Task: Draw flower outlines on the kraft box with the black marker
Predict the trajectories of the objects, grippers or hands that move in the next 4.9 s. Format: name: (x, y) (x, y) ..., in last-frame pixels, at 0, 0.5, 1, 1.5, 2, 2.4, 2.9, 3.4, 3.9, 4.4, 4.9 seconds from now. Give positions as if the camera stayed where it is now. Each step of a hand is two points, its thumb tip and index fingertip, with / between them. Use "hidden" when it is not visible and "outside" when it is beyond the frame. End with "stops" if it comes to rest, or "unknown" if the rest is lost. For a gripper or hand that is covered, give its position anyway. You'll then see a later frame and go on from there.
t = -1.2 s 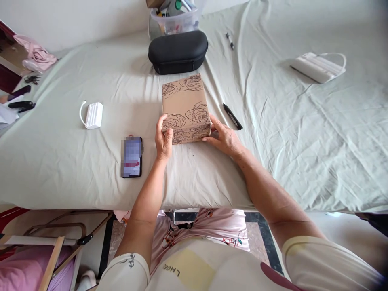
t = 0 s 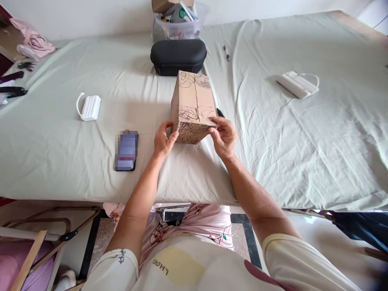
kraft cardboard box with flower drawings: (194, 107) (189, 106) (181, 104) (189, 103) (188, 115) (184, 116) (185, 113) (191, 117) (190, 113) (191, 110) (188, 110)
left hand: (176, 132)/(174, 123) (179, 129)/(175, 125) (169, 126)/(171, 128) (178, 129)/(176, 129) (169, 129)/(166, 114) (161, 124)/(155, 113) (193, 141)/(187, 131) (178, 136)/(181, 136) (162, 122)/(159, 118) (174, 130)/(164, 121) (174, 132)/(157, 118)
right hand: (209, 129)/(210, 119) (192, 140)/(198, 118) (196, 136)/(200, 117) (211, 126)/(210, 121) (201, 133)/(200, 130) (192, 142)/(190, 141) (195, 140)/(189, 138) (219, 119)/(217, 117) (220, 118)/(222, 114) (207, 130)/(213, 124) (205, 132)/(212, 129)

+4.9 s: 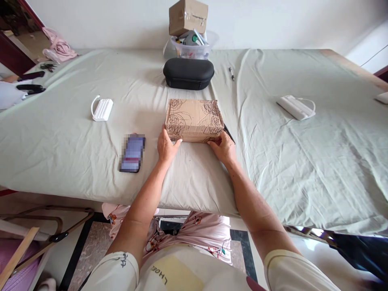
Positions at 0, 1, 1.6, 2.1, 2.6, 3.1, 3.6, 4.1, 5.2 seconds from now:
left hand: (179, 139)/(164, 124) (177, 133)/(167, 120) (194, 146)/(189, 131) (185, 140)/(185, 129) (183, 138)/(184, 128) (183, 138)/(183, 128) (182, 138)/(183, 127) (182, 138)/(183, 127) (184, 149)/(174, 120)
right hand: (208, 142)/(216, 140) (187, 155)/(193, 158) (195, 149)/(191, 139) (216, 132)/(216, 134) (208, 136)/(213, 135) (202, 143)/(213, 144) (203, 146)/(212, 145) stops

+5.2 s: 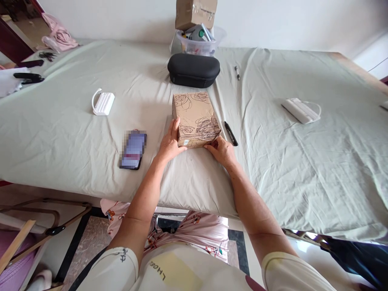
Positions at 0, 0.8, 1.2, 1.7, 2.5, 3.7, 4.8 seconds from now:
kraft cardboard box with flower drawings: (196, 120) (197, 120) (194, 124) (199, 128) (204, 135) (199, 123) (195, 120)
left hand: (185, 148)/(177, 117) (186, 145)/(178, 117) (179, 133)/(176, 116) (180, 133)/(180, 118) (173, 127)/(172, 119) (180, 130)/(174, 116) (179, 141)/(168, 131)
right hand: (204, 145)/(213, 144) (203, 145)/(213, 145) (197, 151)/(208, 150) (215, 144)/(213, 132) (238, 126)/(237, 132) (214, 136)/(225, 137) (207, 145)/(215, 144)

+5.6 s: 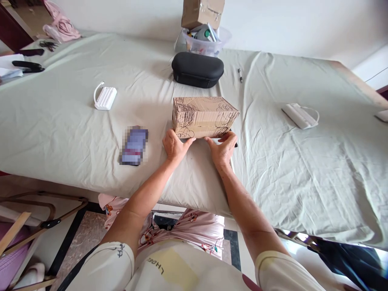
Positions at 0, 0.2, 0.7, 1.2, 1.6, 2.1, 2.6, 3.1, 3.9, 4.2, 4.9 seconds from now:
kraft cardboard box with flower drawings: (204, 117) (203, 116) (202, 118) (200, 120) (195, 123) (198, 121) (198, 120) (198, 119) (201, 119) stops
black marker: (236, 145) (236, 145) (236, 145) (236, 145) (236, 145) (236, 145) (236, 145) (236, 145) (230, 133) (228, 133) (243, 127)
left hand: (194, 136)/(177, 131) (187, 137)/(176, 132) (175, 137)/(174, 134) (174, 136)/(169, 125) (173, 125)/(172, 117) (190, 139)/(185, 117) (195, 141)/(186, 118) (187, 132)/(187, 118) (191, 134)/(190, 122) (190, 135)/(191, 124) (192, 140)/(189, 121)
right hand: (205, 137)/(223, 134) (215, 136)/(222, 134) (219, 141)/(220, 142) (215, 147)/(215, 149) (191, 160)/(184, 154) (193, 155)/(191, 138) (209, 141)/(215, 124) (210, 140)/(216, 142) (229, 139)/(229, 131) (226, 140)/(224, 136) (238, 131)/(246, 124)

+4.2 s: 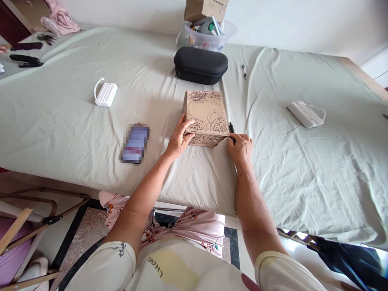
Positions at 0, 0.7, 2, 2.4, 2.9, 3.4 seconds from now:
black marker: (232, 132) (250, 125) (214, 144) (247, 130) (231, 133) (236, 133)
left hand: (193, 134)/(193, 122) (194, 138)/(192, 119) (196, 138)/(190, 114) (192, 139)/(188, 114) (191, 138)/(185, 113) (190, 137)/(182, 113)
right hand: (229, 139)/(226, 135) (242, 130)/(250, 122) (208, 151)/(207, 144) (238, 130)/(242, 125) (223, 136)/(226, 132) (231, 132)/(234, 123)

